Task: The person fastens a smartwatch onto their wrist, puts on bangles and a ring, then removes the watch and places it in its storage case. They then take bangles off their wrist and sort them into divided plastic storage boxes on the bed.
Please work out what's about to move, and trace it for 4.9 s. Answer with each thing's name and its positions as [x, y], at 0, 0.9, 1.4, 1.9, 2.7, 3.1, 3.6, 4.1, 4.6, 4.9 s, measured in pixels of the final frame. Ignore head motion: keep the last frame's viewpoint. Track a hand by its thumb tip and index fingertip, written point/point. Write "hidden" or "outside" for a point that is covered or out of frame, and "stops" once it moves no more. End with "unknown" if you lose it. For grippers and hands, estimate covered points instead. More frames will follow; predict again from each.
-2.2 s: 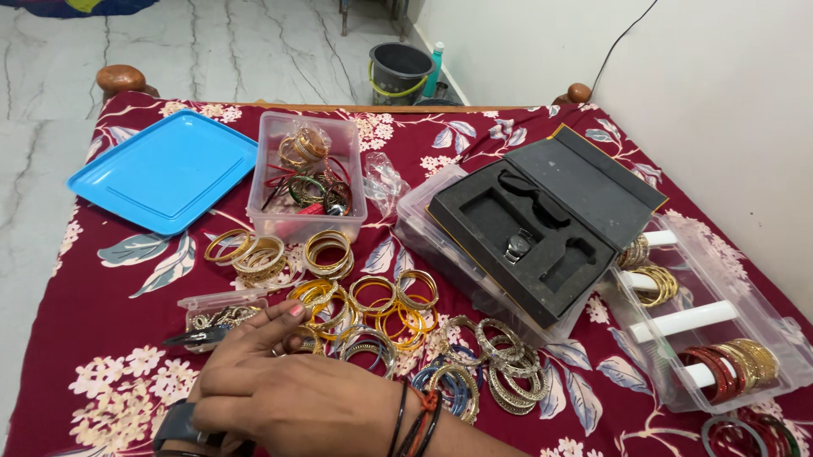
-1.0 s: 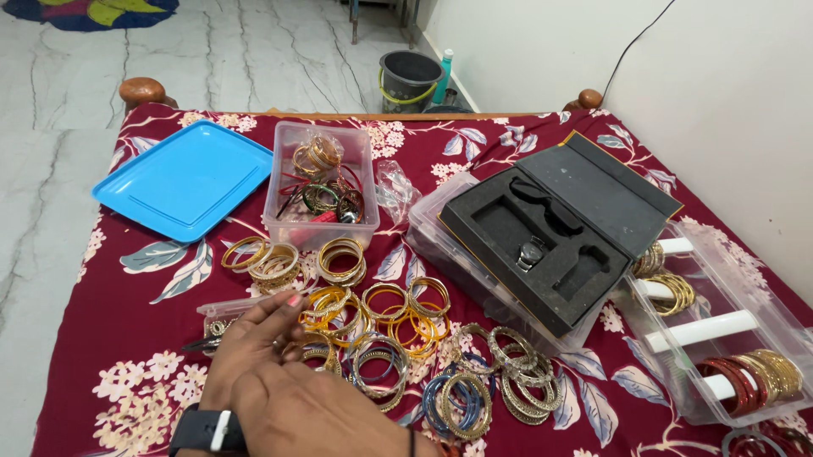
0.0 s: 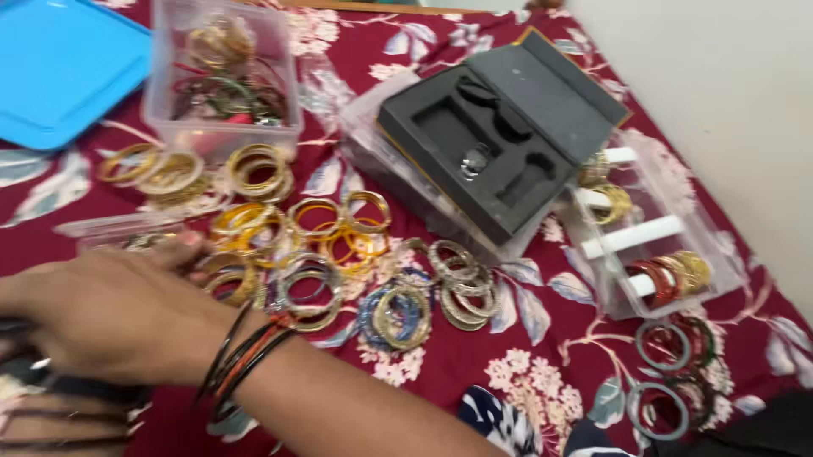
dark blue smartwatch: [44, 374] [101, 345] [48, 334] [26, 338] [120, 345] [148, 331] [293, 207] [436, 170] [536, 127] [531, 154]
left hand: [155, 287]/[172, 260] [165, 255]/[189, 222] [181, 255]/[211, 228] [175, 216]/[186, 226] [184, 217]/[192, 210] [164, 201]/[170, 203] [289, 210]/[311, 186] [463, 176]/[461, 182] [573, 138]/[545, 141] [554, 169]/[528, 148]
right hand: [25, 334]/outside [118, 345]/[63, 332] [86, 350]/[77, 331] [72, 360]/[56, 317] [107, 381]/[96, 339] [190, 357]/[161, 315] [316, 104]/[310, 96] [482, 24]/[481, 28] [589, 97]/[556, 86] [562, 138]/[546, 126]

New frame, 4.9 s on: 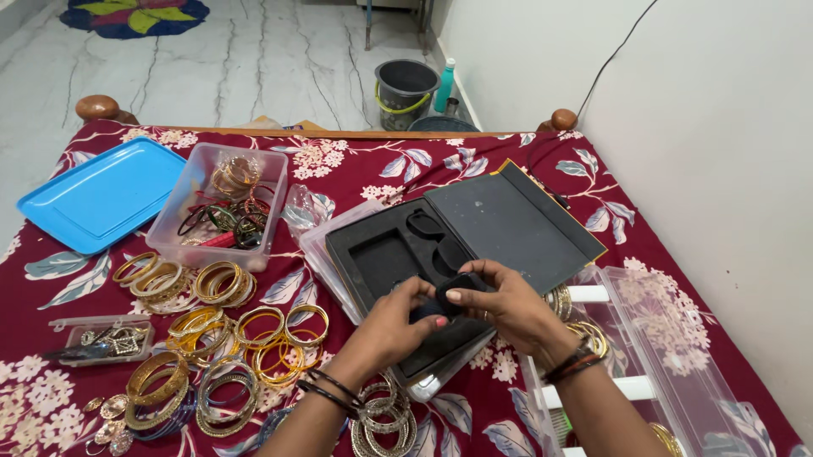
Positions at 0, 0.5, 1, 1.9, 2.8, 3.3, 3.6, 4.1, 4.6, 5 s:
dark blue smartwatch: [453, 293] [465, 306] [467, 303] stops
left hand: [444, 320]/[431, 294] [442, 322]/[439, 305] [421, 346]/[420, 332] [413, 325]/[423, 321] [353, 362]/[358, 354] [329, 394]/[327, 387] [327, 396]/[328, 389] [332, 394]/[335, 385] [369, 297]/[350, 301] [372, 289]/[361, 299]
right hand: [453, 292]/[454, 273] [455, 319]/[466, 291] [460, 313]/[474, 280] [457, 303]/[473, 276] [373, 364]/[377, 354] [373, 427]/[354, 374] [376, 425]/[353, 379] [359, 424]/[356, 396] [517, 295]/[525, 340] [496, 293]/[499, 294]

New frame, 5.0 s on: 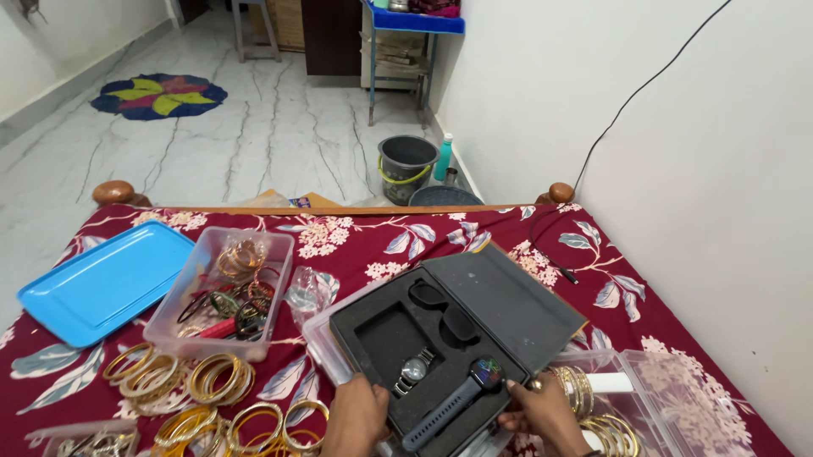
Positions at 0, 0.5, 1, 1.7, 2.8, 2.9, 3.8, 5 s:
black foam-lined watch case: [460, 333] [478, 267] [495, 266] stops
clear hinged bangle box with green and maroon bangles: [349, 374] [349, 374] [349, 374] [398, 379] [406, 393] [405, 393] [396, 387] [399, 393]
left hand: [378, 383]/[367, 394] [407, 313]/[406, 331] [426, 309]/[421, 308] [414, 314]/[412, 300] [334, 353]/[327, 352] [330, 356]/[299, 342] [402, 371]/[377, 337] [401, 367]/[375, 334]
right hand: [510, 383]/[513, 383] [529, 300]/[543, 288] [525, 315]/[544, 301] [453, 351]/[460, 340] [452, 371]/[460, 377] [454, 371]/[460, 378] [464, 362]/[457, 370] [408, 307]/[407, 310]

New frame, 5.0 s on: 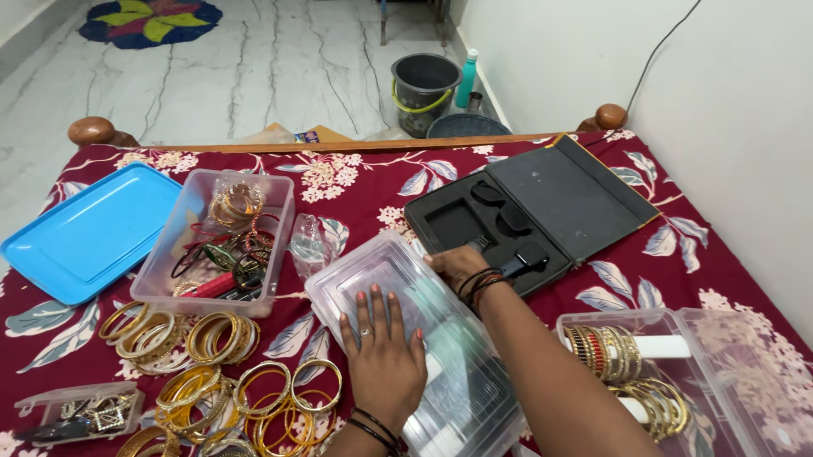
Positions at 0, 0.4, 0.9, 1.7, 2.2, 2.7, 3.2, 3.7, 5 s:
clear hinged bangle box with green and maroon bangles: [417, 349] [421, 346] [421, 348] [367, 381] [432, 332] [447, 285] [447, 286] [455, 292] [446, 287]
left hand: [417, 331]/[387, 294] [416, 329]/[386, 292] [405, 360]/[349, 361] [346, 333]/[348, 312] [414, 277]/[416, 265] [421, 316]/[425, 284] [422, 369]/[436, 311] [367, 265]/[372, 250] [335, 271]/[331, 259]
right hand: [425, 257]/[424, 259] [425, 257]/[431, 267] [464, 324]/[476, 323] [420, 431]/[410, 438] [452, 375]/[438, 378] [434, 322]/[423, 326] [517, 314]/[510, 321] [528, 289]/[533, 280] [429, 341]/[454, 287]

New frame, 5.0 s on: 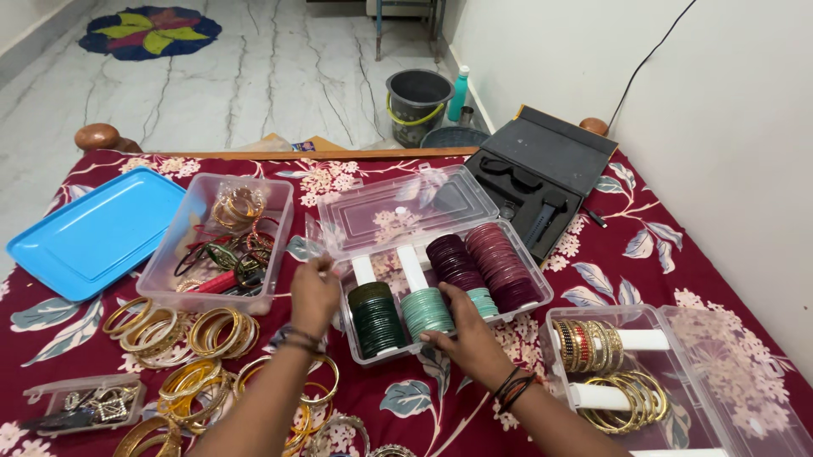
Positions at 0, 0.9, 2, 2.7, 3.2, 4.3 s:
stack of mint green bangles: [427, 314] [427, 314] [419, 299] [414, 366] [409, 379] [442, 363]
white bangle holder rod: [415, 277] [414, 276] [414, 272] [381, 336] [363, 359] [390, 353]
left hand: [332, 270]/[329, 259] [394, 355]/[409, 344] [391, 359]/[409, 345] [392, 376]/[383, 364] [410, 404]/[401, 395] [437, 399]/[430, 385]
right hand: [422, 334]/[445, 284] [474, 346]/[444, 321] [436, 317]/[434, 322] [448, 379]/[432, 370] [447, 386]/[426, 384] [437, 371]/[434, 361]

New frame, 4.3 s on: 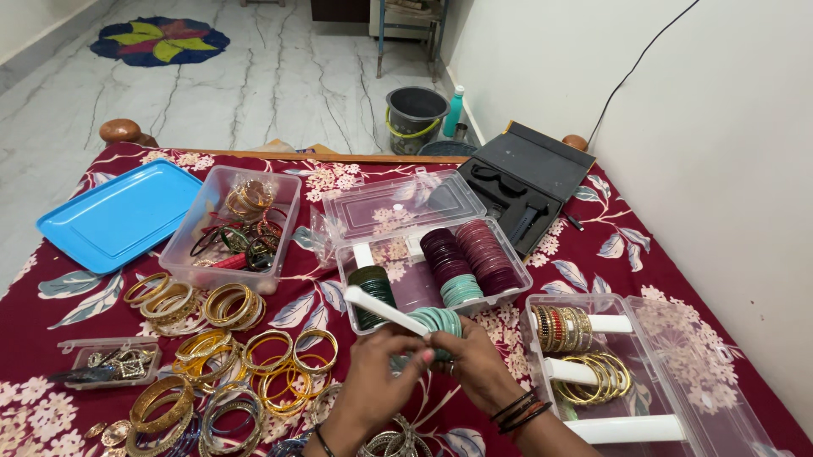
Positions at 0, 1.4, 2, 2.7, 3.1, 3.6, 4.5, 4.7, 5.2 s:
stack of mint green bangles: [432, 330] [444, 340] [446, 337] [432, 349] [409, 376] [410, 380] [407, 361] [398, 370] [399, 372]
white bangle holder rod: [387, 314] [413, 277] stops
left hand: [426, 355]/[421, 347] [415, 271]/[415, 277] [415, 274]/[417, 283] [409, 350]/[400, 329] [405, 375]/[386, 345] [402, 390]/[381, 351] [394, 363]/[391, 348] [375, 364]/[371, 351] [361, 374]/[363, 346]
right hand: [427, 336]/[424, 329] [450, 348]/[451, 346] [451, 343]/[451, 341] [429, 357]/[434, 345] [413, 390]/[408, 373] [419, 397]/[414, 384] [402, 387]/[408, 357] [403, 399]/[408, 363] [420, 399]/[428, 372]

